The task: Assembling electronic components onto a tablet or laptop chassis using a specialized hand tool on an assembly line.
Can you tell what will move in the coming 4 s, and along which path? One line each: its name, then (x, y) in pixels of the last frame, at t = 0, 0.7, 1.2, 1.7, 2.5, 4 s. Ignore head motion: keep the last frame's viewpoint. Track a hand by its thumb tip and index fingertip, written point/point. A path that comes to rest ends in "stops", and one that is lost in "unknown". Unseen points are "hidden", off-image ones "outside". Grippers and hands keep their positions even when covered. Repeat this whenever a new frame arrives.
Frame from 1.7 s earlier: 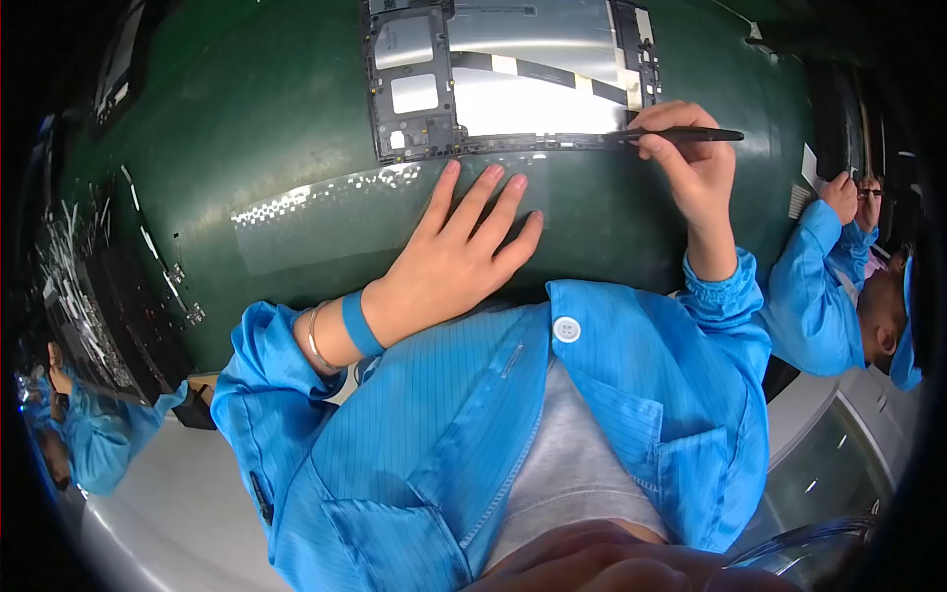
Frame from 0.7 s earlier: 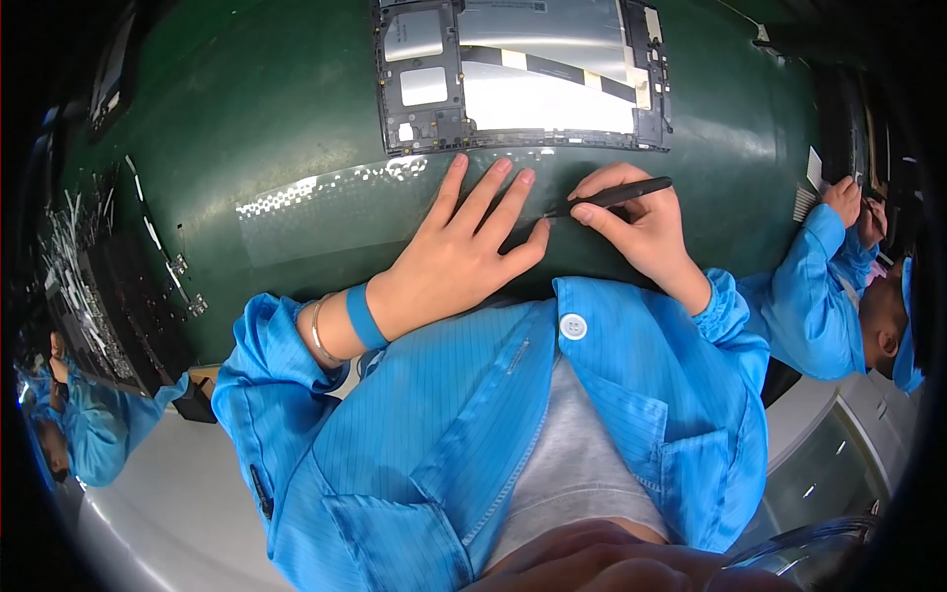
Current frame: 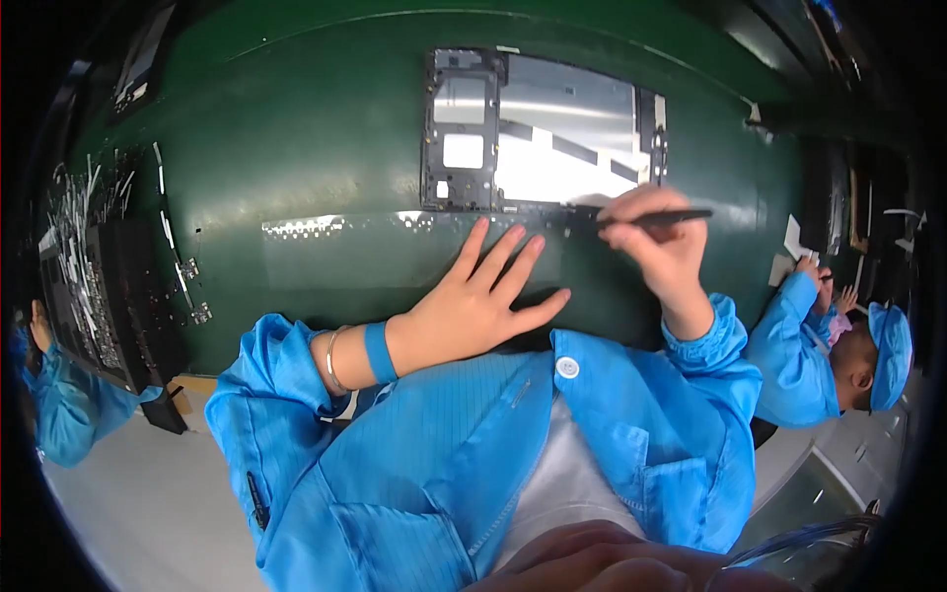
black tweezers: (651, 219) (582, 39) (578, 44) (632, 34) hidden (667, 333)
black and silver tablet chassis: (543, 132) (543, 132) (543, 132) (543, 132) outside outside
left hand: (521, 311)/(566, 294) (527, 309)/(550, 281) (523, 305)/(547, 279) (529, 308)/(558, 275) (533, 303)/(556, 268) (516, 250)/(547, 238)
right hand: (607, 234)/(617, 216) (543, 52)/(544, 43) (534, 57)/(538, 45) (609, 35)/(602, 31) outside (645, 305)/(655, 309)

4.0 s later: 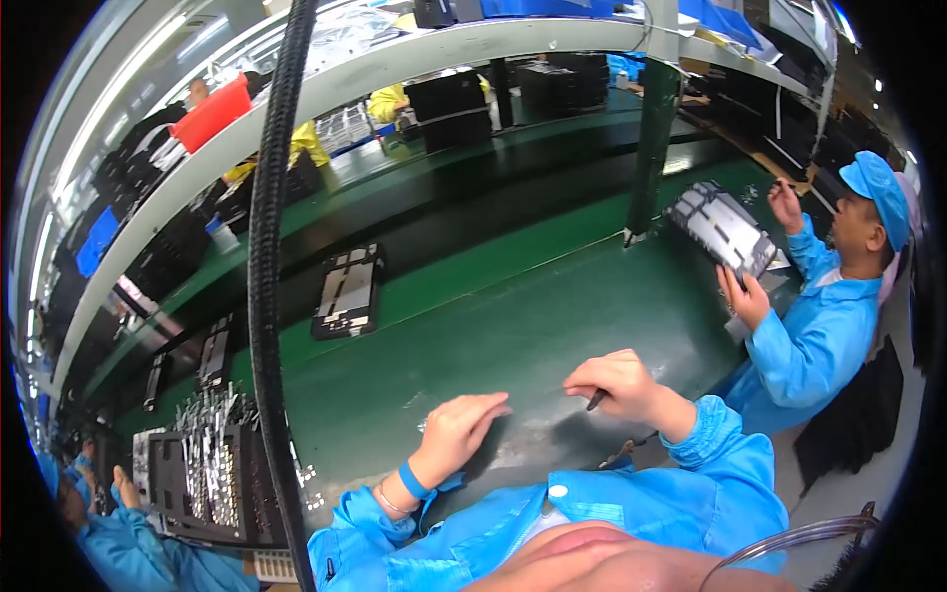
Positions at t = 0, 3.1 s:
left hand: (496, 414)/(504, 397) (481, 376)/(497, 344)
right hand: (570, 394)/(570, 389) (777, 198)/(777, 186)

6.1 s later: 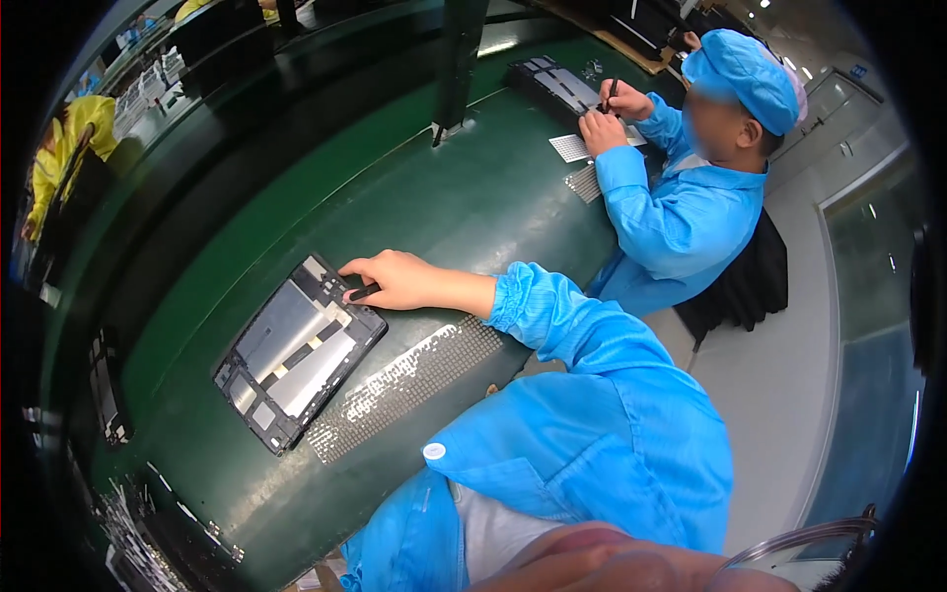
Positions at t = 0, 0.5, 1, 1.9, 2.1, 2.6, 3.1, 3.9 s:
black tweezers: (361, 293) (362, 294) (367, 287) (413, 271) (452, 333) hidden hidden (378, 332)
black and silver tablet chassis: (299, 352) (302, 355) (303, 352) (302, 352) (302, 352) (299, 347) (284, 337) (284, 337)
sheet of small gray adhesive pads: (402, 388) (402, 388) (402, 388) (402, 388) (402, 388) (369, 423) (329, 433) (284, 444)
right hand: (352, 304)/(346, 277) (351, 306)/(346, 279) (352, 299)/(349, 272) (391, 289)/(377, 263) (450, 358)/(415, 335) (417, 411)/(368, 397) (402, 410)/(359, 397) (372, 347)/(365, 339)

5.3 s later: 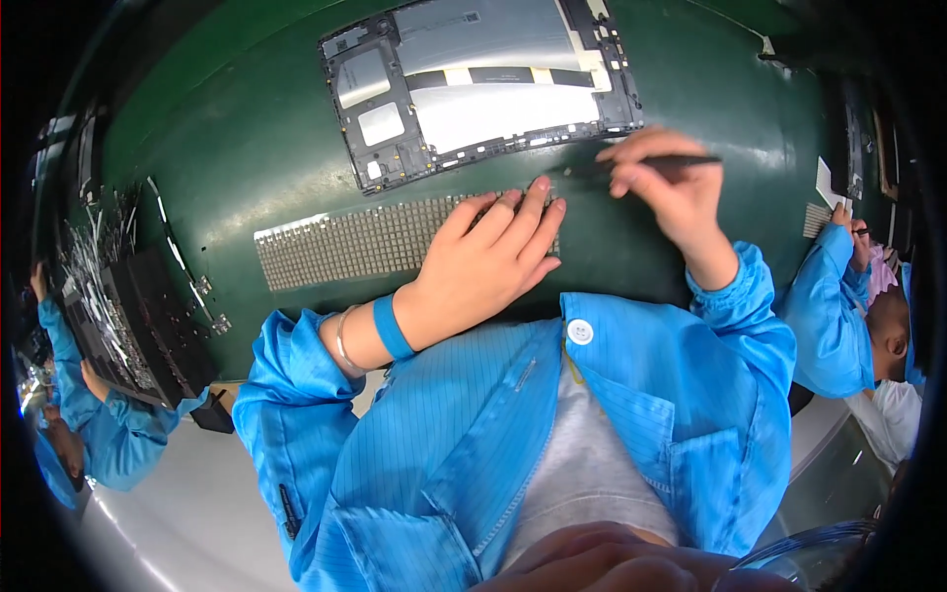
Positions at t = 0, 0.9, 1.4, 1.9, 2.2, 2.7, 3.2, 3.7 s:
black tweezers: (651, 163) (648, 109) (632, 173) (612, 170) (615, 183) (561, 114) (565, 119) (607, 146)
right hand: (621, 166)/(619, 152) (621, 116)/(617, 104) (605, 180)/(603, 164) (585, 183)/(585, 166) (585, 196)/(584, 180) (530, 132)/(525, 113) (534, 132)/(529, 115) (568, 167)/(565, 149)

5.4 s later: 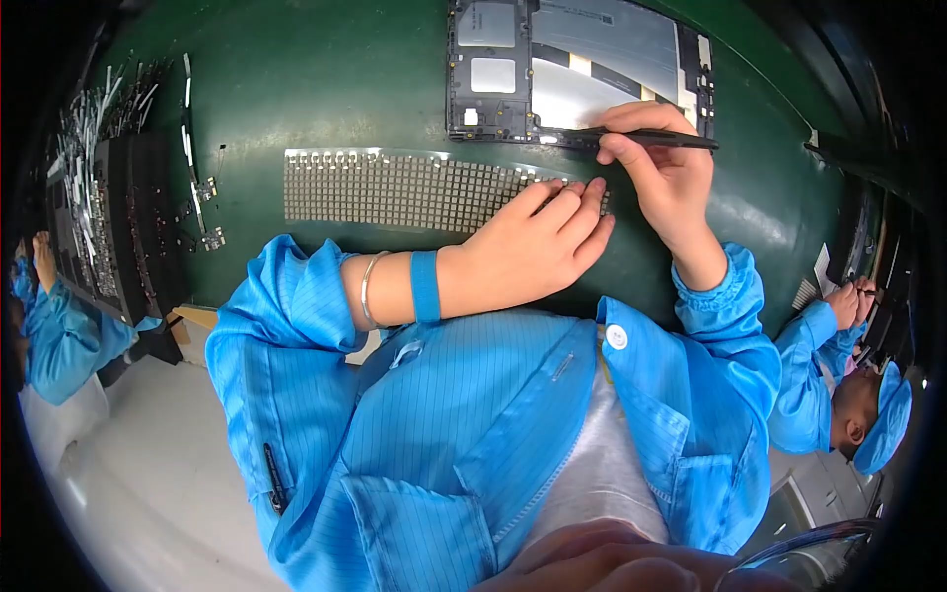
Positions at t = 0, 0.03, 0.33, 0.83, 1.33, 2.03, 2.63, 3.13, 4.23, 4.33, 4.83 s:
black tweezers: (642, 138) (642, 138) (690, 171) (662, 206) (672, 230) outside outside outside hidden hidden hidden
black and silver tablet chassis: (579, 70) (579, 70) (579, 70) (579, 70) (579, 70) (579, 70) (579, 70) (579, 70) (521, 5) outside outside
stack of tablet chassis: hidden hidden hidden hidden hidden hidden (814, 228) (814, 228) (758, 220) (757, 217) (720, 148)
sheet of small gray adhesive pads: (444, 192) (444, 192) (444, 192) (444, 192) (444, 192) (444, 192) (444, 192) (444, 192) (374, 164) (316, 170) (327, 123)
left hand: (577, 243)/(606, 218) (577, 243)/(606, 218) (571, 247)/(599, 219) (563, 246)/(594, 221) (560, 242)/(597, 224) (571, 255)/(595, 232) (569, 248)/(595, 227) (557, 240)/(589, 220) (538, 128)/(542, 123) (468, 93)/(460, 87) (386, 100)/(346, 44)
right hand: (606, 144)/(608, 124) (604, 147)/(607, 125) (665, 167)/(669, 150) (634, 212)/(637, 200) (644, 229)/(650, 216) outside outside outside (792, 226)/(796, 230) (789, 216)/(794, 217) (755, 116)/(764, 109)

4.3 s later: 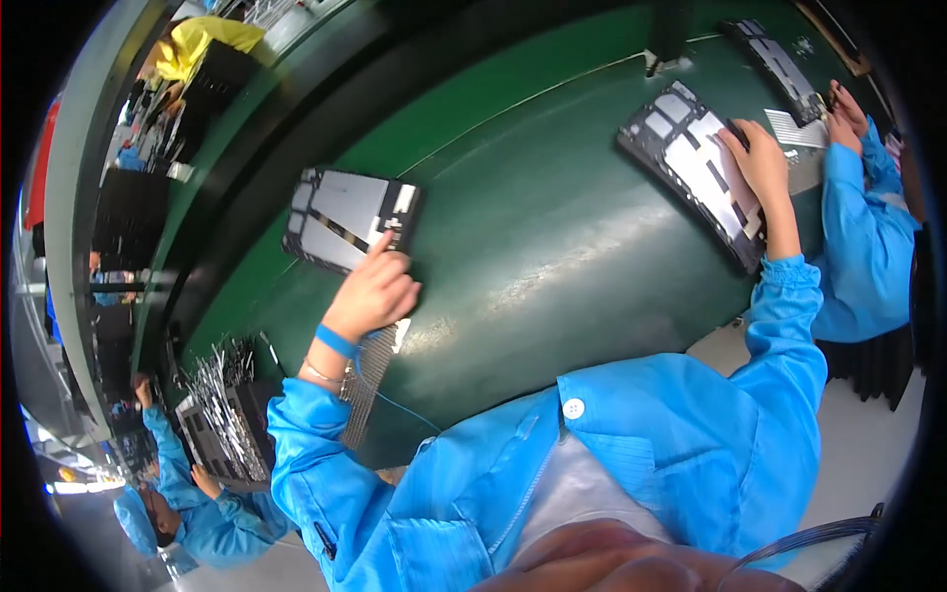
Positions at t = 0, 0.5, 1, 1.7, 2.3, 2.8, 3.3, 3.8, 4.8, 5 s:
black and silver tablet chassis: (349, 222) (277, 204) (280, 204) (229, 234) stops
stack of tablet chassis: (695, 170) (590, 170) (526, 182) (517, 189) (517, 181) (517, 181) (517, 181) (517, 181) (510, 200) (507, 205)
sheet of small gray adhesive pads: (370, 373) (370, 340) (434, 364) (432, 379) stops
left hand: (415, 287)/(406, 288) (379, 316)/(340, 295) (314, 255)/(302, 252) (511, 407)/(513, 355) (500, 394)/(503, 345) (503, 394)/(507, 347) (528, 386)/(521, 346) (543, 379)/(531, 335) (574, 345)/(580, 306) (577, 343)/(582, 305)
right hand: (726, 132)/(735, 125) (597, 109)/(605, 91) (510, 125)/(517, 108) (494, 141)/(498, 125) (487, 133)/(492, 121) (488, 133)/(493, 118) (495, 136)/(501, 123) (498, 138)/(504, 124) (570, 131)/(581, 112) (564, 122)/(577, 108)

